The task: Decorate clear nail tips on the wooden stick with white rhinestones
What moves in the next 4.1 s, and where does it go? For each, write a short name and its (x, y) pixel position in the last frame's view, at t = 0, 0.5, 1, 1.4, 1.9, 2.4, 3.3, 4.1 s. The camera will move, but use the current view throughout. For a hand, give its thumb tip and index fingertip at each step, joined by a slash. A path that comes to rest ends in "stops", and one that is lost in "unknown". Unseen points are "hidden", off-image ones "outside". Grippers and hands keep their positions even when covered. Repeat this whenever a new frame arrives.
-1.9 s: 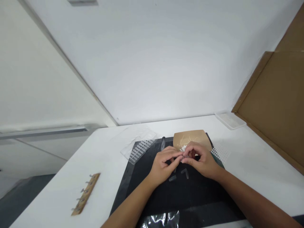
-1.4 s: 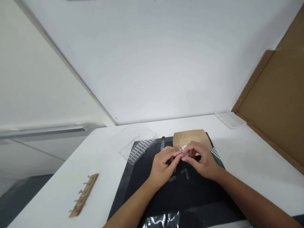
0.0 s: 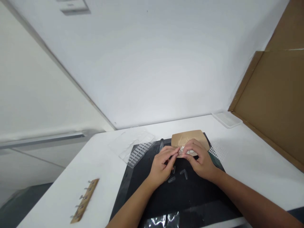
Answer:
left hand: (177, 155)/(182, 149) (171, 150)/(174, 147) (174, 150)/(176, 146) (171, 149)/(171, 139) (167, 152)/(171, 149) (169, 155)/(172, 152) (171, 156)/(174, 155) (174, 156)/(177, 155)
right hand: (184, 153)/(184, 156) (191, 142)/(191, 145) (191, 141)/(192, 143) (189, 144)/(190, 146) (191, 143)/(190, 140) (189, 148)/(186, 147) (187, 149)/(182, 147) (180, 158)/(180, 159)

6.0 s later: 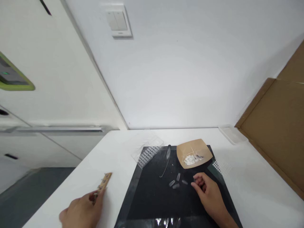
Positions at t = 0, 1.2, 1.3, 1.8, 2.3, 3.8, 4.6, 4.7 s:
wooden nail stand with metal pegs: (102, 187) (196, 189) (196, 189) (197, 190) (199, 190) (198, 188) (200, 191) (201, 191)
left hand: (105, 188)/(99, 195) (198, 204)/(194, 185) (197, 197)/(193, 183) (197, 193)/(198, 189) (196, 189)/(197, 192) (196, 187)/(195, 186) (197, 187)/(199, 189) (196, 186)/(198, 189)
right hand: (194, 182)/(194, 179) (193, 162)/(197, 166) (193, 162)/(197, 167) (191, 166)/(195, 169) (190, 169)/(195, 172) (193, 172)/(198, 174) (197, 180)/(197, 180) (199, 182)/(198, 181)

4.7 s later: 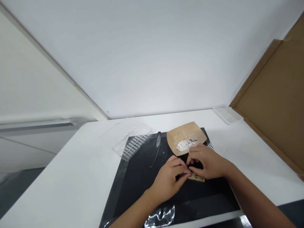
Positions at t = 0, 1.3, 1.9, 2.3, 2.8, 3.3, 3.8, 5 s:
left hand: (189, 174)/(192, 176) (187, 177)/(186, 175) (187, 177)/(186, 174) (186, 181)/(187, 176) (187, 173)/(183, 167) (175, 155)/(177, 154) (173, 162)/(175, 161) (159, 148)/(155, 143)
right hand: (192, 168)/(191, 168) (192, 178)/(192, 176) (192, 176)/(192, 173) (196, 157)/(195, 157) (195, 161)/(196, 162) (194, 150)/(195, 151) (196, 141)/(198, 142) (206, 133)/(206, 132)

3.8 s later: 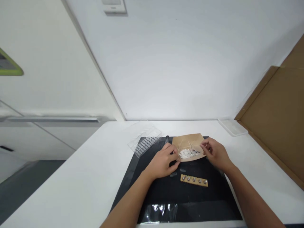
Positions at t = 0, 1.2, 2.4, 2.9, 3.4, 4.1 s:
black tweezers: (167, 140) (165, 151) (175, 133) (172, 137) (174, 138) (174, 142)
left hand: (179, 161)/(181, 161) (167, 149)/(163, 145) (173, 138)/(170, 138) (171, 145)/(170, 142) (175, 147)/(176, 145) (178, 149)/(179, 147)
right hand: (202, 145)/(202, 147) (211, 139)/(210, 139) (198, 149)/(200, 154) (203, 147)/(204, 149) (200, 148)/(200, 151) (189, 137)/(189, 142)

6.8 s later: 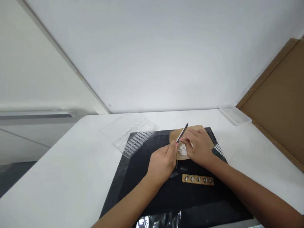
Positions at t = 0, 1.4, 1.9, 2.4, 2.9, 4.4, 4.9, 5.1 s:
black tweezers: (181, 136) (184, 137) (182, 133) (166, 131) (164, 130) hidden hidden hidden
left hand: (177, 146)/(178, 144) (180, 147)/(180, 143) (176, 144)/(177, 140) (163, 138)/(160, 135) (174, 142)/(171, 145) (190, 158)/(194, 160) (189, 160)/(189, 165) (189, 160)/(189, 168)
right hand: (183, 134)/(185, 141) (186, 132)/(189, 139) (189, 134)/(193, 140) (187, 151)/(193, 159) (186, 152)/(192, 161) (191, 158)/(196, 160) (188, 160)/(191, 157) (187, 164)/(191, 161)

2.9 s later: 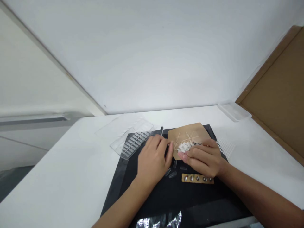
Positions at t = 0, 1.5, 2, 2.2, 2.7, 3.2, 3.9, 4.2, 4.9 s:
left hand: (171, 143)/(169, 146) (188, 160)/(193, 161) (188, 161)/(188, 166) (188, 162)/(187, 169) (175, 158)/(173, 168) (175, 160)/(174, 168) (176, 159)/(175, 166) (174, 158)/(174, 165) (174, 159)/(172, 167)
right hand: (184, 154)/(190, 162) (190, 159)/(195, 161) (187, 162)/(189, 158) (186, 166)/(189, 162) (182, 188)/(191, 177) (182, 185)/(190, 176) (182, 192)/(191, 176) (184, 192)/(187, 179) (184, 183)/(190, 183)

